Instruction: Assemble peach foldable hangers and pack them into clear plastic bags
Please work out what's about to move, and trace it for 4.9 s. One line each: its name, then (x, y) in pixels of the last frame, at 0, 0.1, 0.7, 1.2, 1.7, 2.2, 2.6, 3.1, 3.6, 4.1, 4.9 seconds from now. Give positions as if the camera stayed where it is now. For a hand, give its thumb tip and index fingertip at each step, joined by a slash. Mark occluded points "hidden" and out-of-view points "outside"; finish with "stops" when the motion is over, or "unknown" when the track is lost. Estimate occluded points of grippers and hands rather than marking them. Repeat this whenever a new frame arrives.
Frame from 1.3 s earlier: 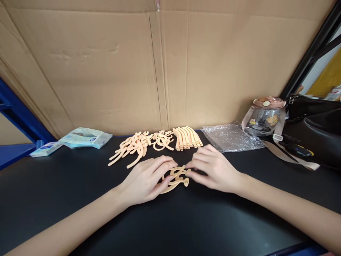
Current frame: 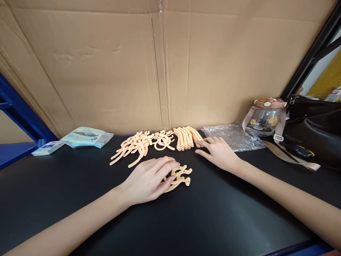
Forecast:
peach curved slotted hanger bar: (197, 136) (197, 136) (204, 129) (215, 136) (183, 163) (176, 157) (175, 159) (178, 161) (181, 164) (179, 164) (177, 161)
peach curved slotted hanger bar: hidden hidden (201, 137) (201, 137) (201, 137) (199, 139) (200, 138) (194, 133) (180, 157) (179, 157) (176, 157)
left hand: (171, 174)/(178, 167) (172, 174)/(179, 167) (172, 174)/(178, 167) (171, 174)/(178, 167) (171, 167)/(175, 162) (164, 157)/(165, 158) (165, 160)/(166, 158) (164, 159)/(168, 158) (167, 163)/(173, 150) (167, 163)/(174, 156) (166, 160)/(165, 159)
right hand: (197, 149)/(196, 143) (198, 148)/(197, 142) (207, 136)/(205, 131) (224, 121)/(223, 124) (200, 147)/(197, 147) (202, 142)/(201, 142) (210, 141)/(204, 143) (205, 143)/(200, 143) (188, 164)/(185, 159) (187, 166)/(182, 161) (191, 158)/(185, 159)

